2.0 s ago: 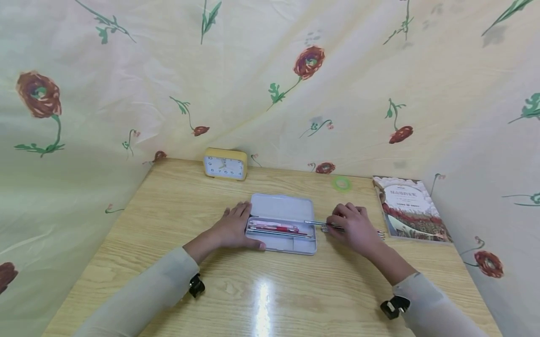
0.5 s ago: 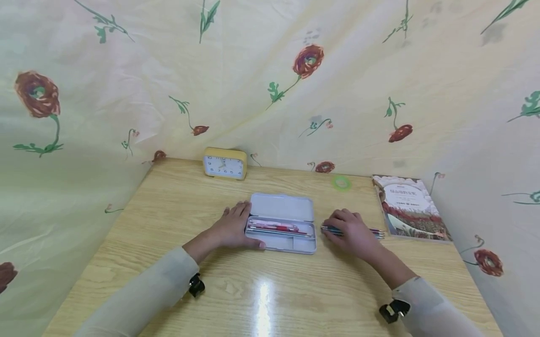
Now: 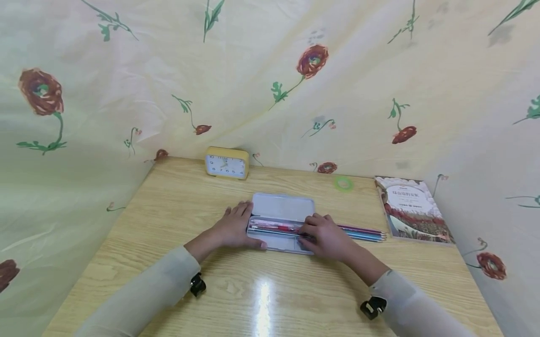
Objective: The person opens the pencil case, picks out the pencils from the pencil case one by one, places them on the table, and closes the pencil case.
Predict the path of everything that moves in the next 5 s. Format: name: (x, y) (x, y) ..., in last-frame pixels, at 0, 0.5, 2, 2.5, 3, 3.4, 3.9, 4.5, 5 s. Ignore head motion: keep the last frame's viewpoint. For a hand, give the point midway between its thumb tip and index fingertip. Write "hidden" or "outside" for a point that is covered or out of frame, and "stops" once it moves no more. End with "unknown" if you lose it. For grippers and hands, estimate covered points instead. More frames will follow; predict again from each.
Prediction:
blue striped pencil: (278, 232) (278, 232) (280, 225) (284, 221) (296, 221) (327, 223) (345, 229) (354, 238) (354, 239)
right hand: (306, 238) (303, 237) (286, 228) (295, 225) (309, 225) (329, 226) (350, 232) (356, 240) (357, 240)

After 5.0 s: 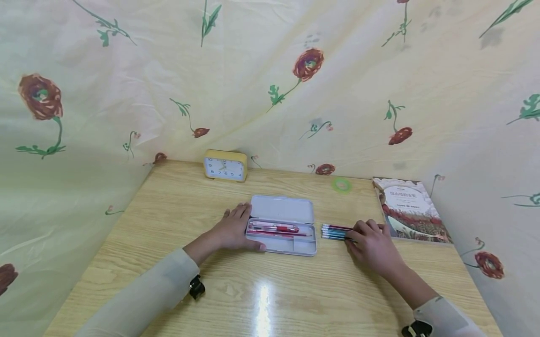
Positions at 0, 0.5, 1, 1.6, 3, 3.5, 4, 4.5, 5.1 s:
red striped pencil: (279, 233) (279, 233) (279, 233) (279, 233) (278, 232) (278, 230) (280, 225) (289, 221) (318, 222)
right hand: (355, 241) (343, 235) (314, 233) (310, 235) (284, 229) (283, 228) (288, 224) (299, 224) (323, 225)

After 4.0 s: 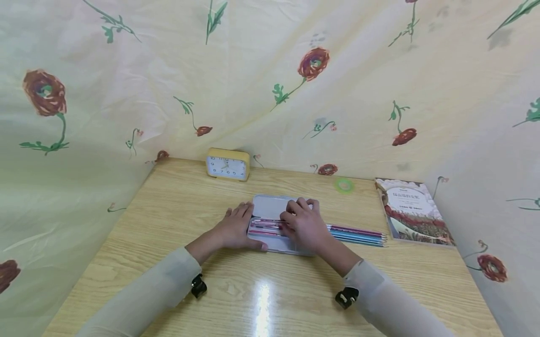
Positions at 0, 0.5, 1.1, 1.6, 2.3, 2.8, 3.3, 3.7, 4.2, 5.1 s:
red striped pencil: (282, 225) (291, 221) (320, 222) (339, 230) (354, 243) stops
right hand: (290, 224) (301, 224) (325, 225) (348, 233) (360, 245) (361, 246) (357, 244) (334, 236) (316, 233) (305, 209)

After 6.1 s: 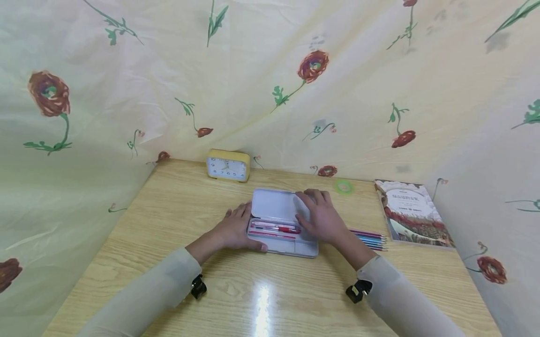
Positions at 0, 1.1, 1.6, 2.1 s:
right hand: (305, 205) (282, 232) (282, 233) unknown

